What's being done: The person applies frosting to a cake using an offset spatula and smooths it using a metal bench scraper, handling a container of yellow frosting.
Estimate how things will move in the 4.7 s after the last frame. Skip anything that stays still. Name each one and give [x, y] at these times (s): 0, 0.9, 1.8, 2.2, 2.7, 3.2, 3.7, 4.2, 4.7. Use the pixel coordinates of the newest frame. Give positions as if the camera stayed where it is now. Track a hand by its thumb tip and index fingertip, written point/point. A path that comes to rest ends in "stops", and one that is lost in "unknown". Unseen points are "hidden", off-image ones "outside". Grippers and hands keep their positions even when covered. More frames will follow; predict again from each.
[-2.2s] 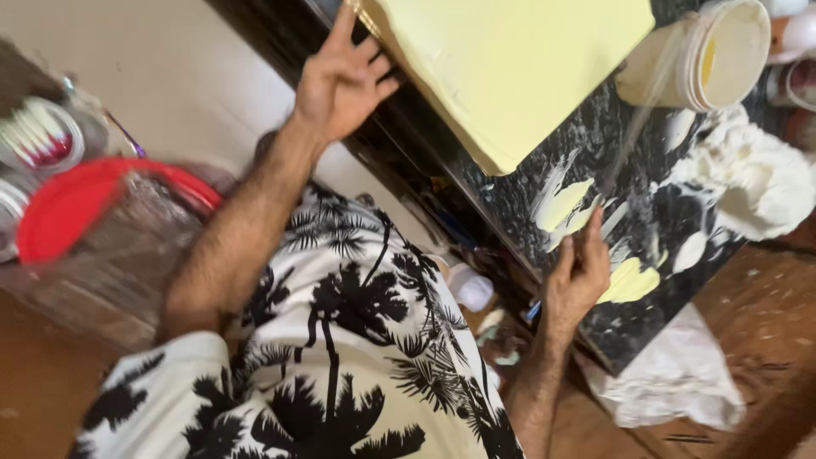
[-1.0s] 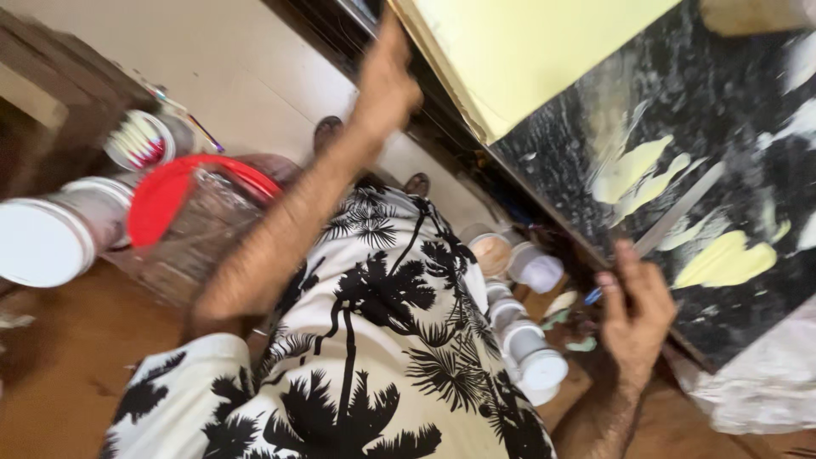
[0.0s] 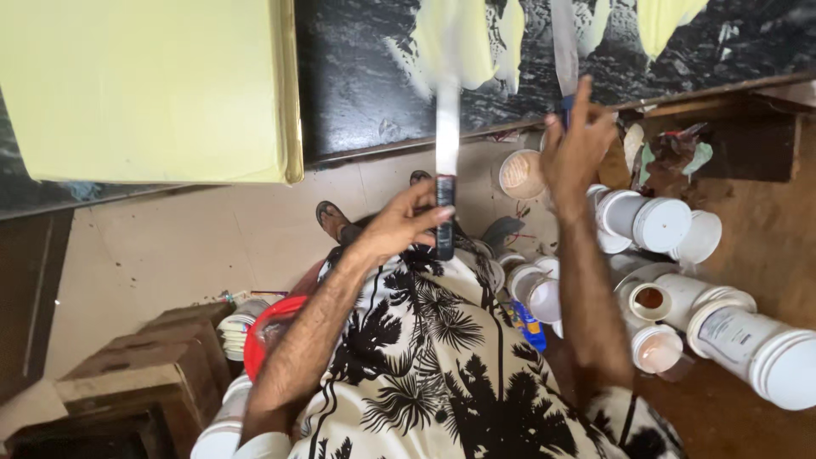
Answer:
square yellow frosted cake: [147, 77] [147, 77] [147, 77] [147, 77] [147, 77] [147, 77] [155, 47] [146, 41] outside
long black-handled palette knife: [447, 134] [465, 89] [480, 98] [462, 76] [380, 89] [292, 182] [283, 73] outside outside
blue-handled spatula: [565, 57] [623, 44] [444, 112] [525, 57] [608, 63] [566, 54] [528, 58] [557, 44] [557, 44]
left hand: [451, 215]/[447, 185] [438, 219]/[430, 199] [444, 219]/[434, 197] [440, 158]/[433, 153] [351, 203]/[347, 203] [286, 185]/[282, 183] [283, 160]/[303, 155] [155, 195]/[190, 170] [111, 106]/[174, 110]
right hand: [545, 123]/[579, 83] [615, 126]/[613, 121] [490, 188]/[494, 160] [536, 152]/[541, 122] [605, 111]/[615, 86] [549, 116]/[557, 89] [521, 143]/[527, 117] outside outside

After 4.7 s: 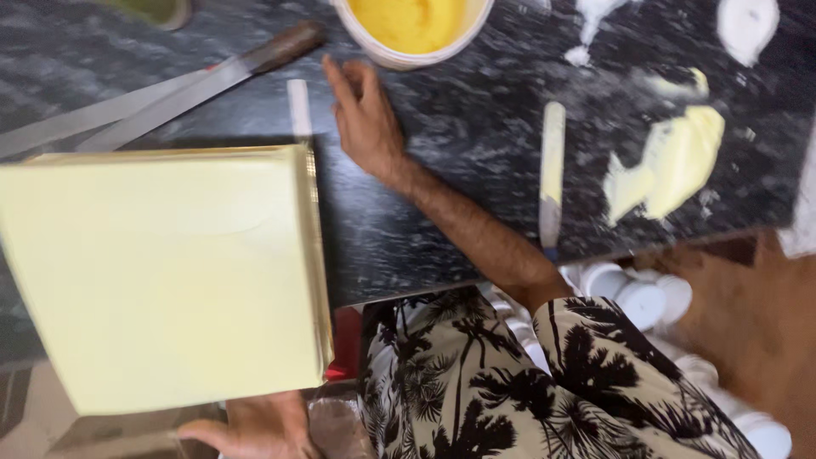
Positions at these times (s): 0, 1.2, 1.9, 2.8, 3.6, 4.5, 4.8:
square yellow frosted cake: [163, 274] hidden hidden [183, 274] [204, 278] [110, 287] [110, 287]
left hand: [182, 424]/[215, 329] [309, 413]/[302, 412] [314, 409]/[310, 403] [250, 409]/[227, 369] [223, 425]/[182, 370] [234, 331]/[241, 310] [263, 309]/[267, 294]
right hand: [341, 114]/[331, 65] [325, 241]/[316, 233] [324, 240]/[341, 234] [439, 332]/[437, 309] [436, 306]/[424, 287] [465, 110]/[473, 86] [488, 104]/[497, 79]

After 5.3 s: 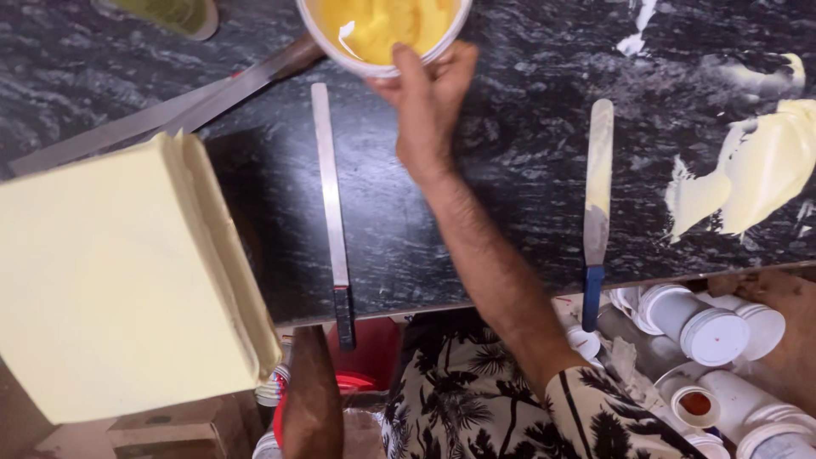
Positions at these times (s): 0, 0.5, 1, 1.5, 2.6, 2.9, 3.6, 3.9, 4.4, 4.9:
square yellow frosted cake: [115, 280] [115, 280] [115, 280] [115, 280] [115, 280] [115, 280] [115, 280] [115, 280] [116, 277] [81, 268]
white tub of yellow liquid: [383, 26] [376, 33] hidden hidden hidden hidden outside stops
steel tray with tools: hidden hidden [348, 322] [367, 320] [387, 341] [386, 321] [332, 276] hidden hidden hidden
left hand: [297, 305]/[297, 293] [306, 314]/[299, 306] [327, 324]/[314, 318] [349, 369]/[342, 365] [369, 393]/[365, 389] [379, 372]/[377, 367] [307, 281]/[301, 276] [290, 248]/[289, 240] [176, 401]/[209, 354] [57, 434]/[148, 359]
right hand: [404, 48]/[428, 44] [386, 24]/[404, 23] [473, 277]/[481, 267] [404, 335]/[403, 326] [381, 384]/[364, 367] [419, 423]/[409, 412] [484, 401]/[479, 383] [483, 369]/[478, 352] [419, 155]/[412, 136] [282, 82]/[282, 19]

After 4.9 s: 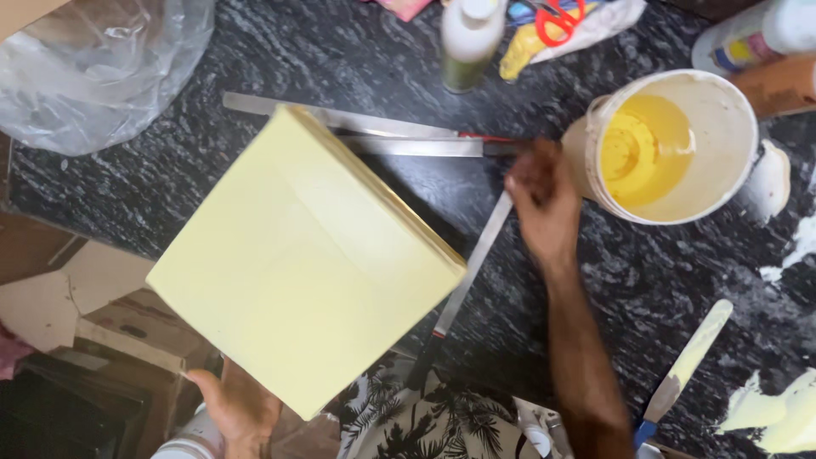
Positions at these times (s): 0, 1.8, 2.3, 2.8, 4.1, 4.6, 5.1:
square yellow frosted cake: [303, 261] [297, 255] [299, 262] [305, 264] [360, 312] [364, 314] [364, 322]
triangular toothed cake scraper: hidden hidden hidden hidden [566, 301] [533, 334] [497, 370]
left hand: [189, 377]/[247, 324] [218, 381]/[271, 337] [235, 390]/[278, 338] [240, 399]/[287, 332] [273, 387]/[323, 337] [269, 394]/[323, 343] [273, 397]/[324, 343]

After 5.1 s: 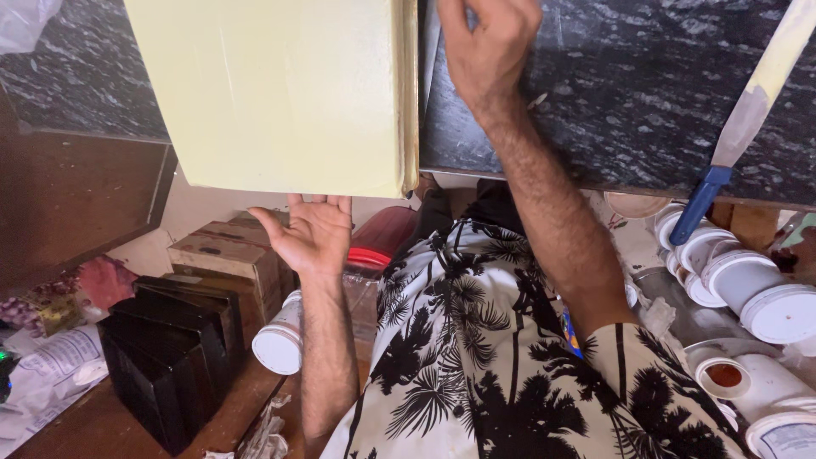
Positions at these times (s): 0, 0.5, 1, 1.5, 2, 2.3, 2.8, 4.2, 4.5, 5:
square yellow frosted cake: [278, 79] [285, 122] [287, 126] [288, 82] [283, 94] [278, 113] [277, 132] [287, 126] [289, 130] [284, 71]
triangular toothed cake scraper: [460, 108] [415, 161] [461, 85] outside [430, 41] [417, 168] [561, 111] [420, 206] [533, 105] outside
left hand: [246, 211]/[293, 160] [250, 213]/[296, 161] [297, 200]/[330, 166] [258, 209]/[271, 170] [299, 220]/[300, 162] [309, 219]/[308, 159] [360, 218]/[344, 166] [326, 212]/[318, 156] [369, 216]/[355, 163] [278, 205]/[286, 163]

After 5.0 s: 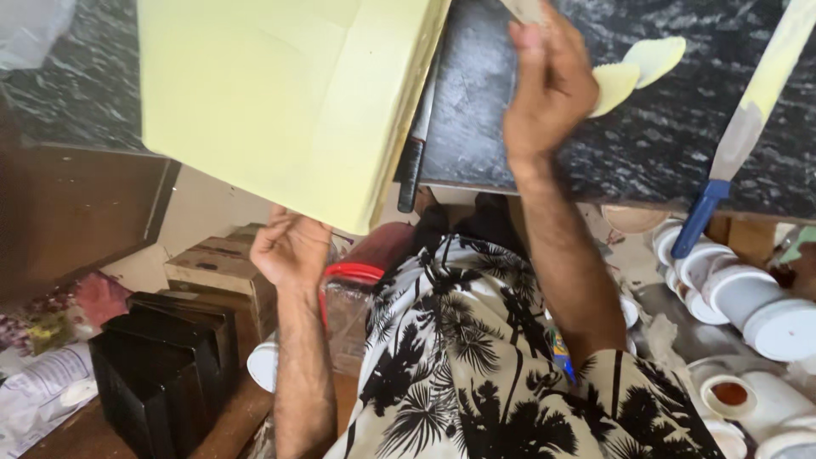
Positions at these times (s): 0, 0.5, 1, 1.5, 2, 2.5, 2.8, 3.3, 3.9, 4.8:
square yellow frosted cake: [287, 92] [279, 115] [288, 150] [277, 114] [279, 84] [281, 54] [272, 47] [270, 38] [292, 37] [271, 48]
blue-handled spatula: [742, 134] [742, 134] [742, 134] [742, 134] [742, 134] [742, 134] [765, 120] outside [527, 186] [638, 167]
triangular toothed cake scraper: [523, 10] [420, 68] [426, 231] [500, 160] [458, 4] [581, 163] [589, 3] stops
left hand: [279, 223]/[287, 181] [317, 228]/[318, 187] [329, 223]/[325, 175] [334, 216]/[338, 180] [298, 229]/[300, 199] [330, 197]/[339, 173] [365, 170]/[364, 151] [402, 204]/[385, 177] [386, 179]/[386, 159] [398, 184]/[393, 177]
right hand: [539, 35]/[540, 8] [439, 111]/[444, 85] [477, 248]/[473, 231] [519, 188]/[517, 173] [501, 54]/[504, 30] [615, 185]/[611, 172] [681, 142]/[746, 113] [782, 203]/outside [557, 248]/[558, 237] [611, 245]/[633, 218]

